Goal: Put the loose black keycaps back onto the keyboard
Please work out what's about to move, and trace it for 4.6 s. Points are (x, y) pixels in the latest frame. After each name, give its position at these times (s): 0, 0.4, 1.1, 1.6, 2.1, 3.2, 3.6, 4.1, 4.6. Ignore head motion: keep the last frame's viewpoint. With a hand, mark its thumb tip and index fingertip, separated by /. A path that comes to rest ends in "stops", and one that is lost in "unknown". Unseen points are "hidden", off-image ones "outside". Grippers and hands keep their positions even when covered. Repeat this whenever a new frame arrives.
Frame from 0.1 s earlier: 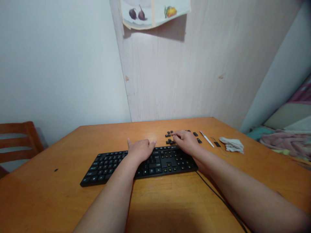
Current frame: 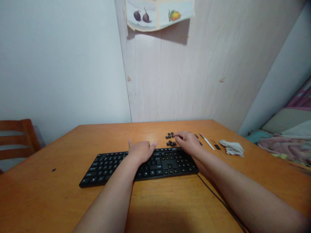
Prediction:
small black keycap: (169, 134) (169, 134) (170, 134) (169, 134) (170, 134) (167, 135) (168, 149) (167, 152) (167, 152)
right hand: (177, 138)/(173, 137) (175, 135)/(174, 135) (170, 133)/(170, 131) (170, 134)/(170, 132) (170, 135)/(170, 133) (167, 136)/(168, 137) (169, 152)/(169, 152) (170, 154)/(169, 155) (169, 154)/(169, 155)

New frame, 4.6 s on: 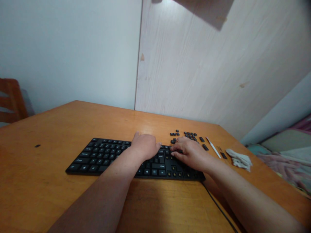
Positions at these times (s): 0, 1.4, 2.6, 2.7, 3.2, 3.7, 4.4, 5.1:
left hand: (161, 143)/(153, 147) (163, 143)/(153, 146) (163, 144)/(153, 147) (163, 144)/(153, 147) (167, 147)/(153, 147) stops
right hand: (173, 154)/(173, 154) (173, 153)/(175, 158) (177, 155)/(177, 161) (177, 156)/(177, 161) (178, 151)/(176, 155) (186, 133)/(184, 135) (176, 131)/(177, 129) (177, 131)/(177, 130)

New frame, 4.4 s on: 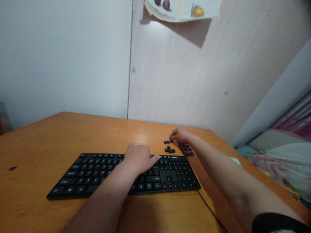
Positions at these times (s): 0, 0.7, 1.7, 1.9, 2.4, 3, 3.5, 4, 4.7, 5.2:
small black keycap: (171, 138) (171, 138) (171, 158) (170, 160) (171, 161) (170, 161) (172, 160) (173, 160) (170, 161) (168, 162)
right hand: (171, 138)/(171, 136) (171, 139)/(171, 137) (174, 162)/(173, 161) (173, 163)/(172, 162) (173, 163)/(172, 163) (172, 163)/(175, 167) (175, 161)/(175, 165) (176, 164)/(176, 169) (174, 163)/(173, 167) (171, 165)/(170, 170)

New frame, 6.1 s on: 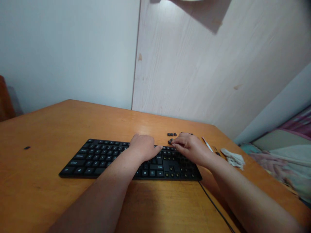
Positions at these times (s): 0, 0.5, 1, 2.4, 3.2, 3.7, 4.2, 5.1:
small black keycap: (169, 134) (169, 134) (168, 134) (166, 149) (165, 155) (165, 156) stops
right hand: (174, 145)/(171, 148) (172, 134)/(172, 134) (170, 135)/(169, 133) (168, 151)/(168, 150) (167, 159)/(171, 163) (170, 163)/(167, 161) (173, 166)/(167, 158) (175, 166)/(168, 163)

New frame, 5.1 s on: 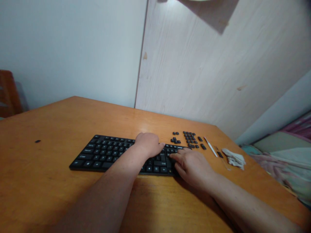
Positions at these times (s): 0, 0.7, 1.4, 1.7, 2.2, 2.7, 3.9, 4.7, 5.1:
small black keycap: (174, 133) (174, 133) (174, 133) (174, 134) (173, 143) (173, 153) stops
right hand: (178, 163)/(171, 160) (178, 134)/(177, 133) (175, 134)/(174, 133) (176, 134)/(174, 133) (176, 145)/(175, 144) (176, 156)/(174, 156) (178, 164)/(172, 155) (181, 161)/(174, 158) (181, 161)/(174, 158)

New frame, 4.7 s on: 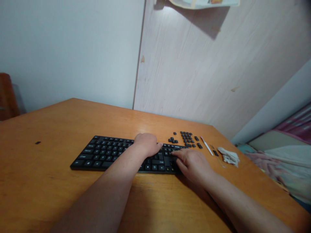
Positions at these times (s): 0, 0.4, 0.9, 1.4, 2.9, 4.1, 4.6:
small black keycap: (175, 133) (175, 133) (175, 133) (175, 133) (176, 142) (174, 153) (175, 153)
right hand: (178, 160)/(171, 157) (179, 160)/(171, 157) (179, 160)/(171, 157) (185, 143)/(180, 141) (178, 145)/(176, 144) (177, 155)/(177, 158) (180, 160)/(175, 155)

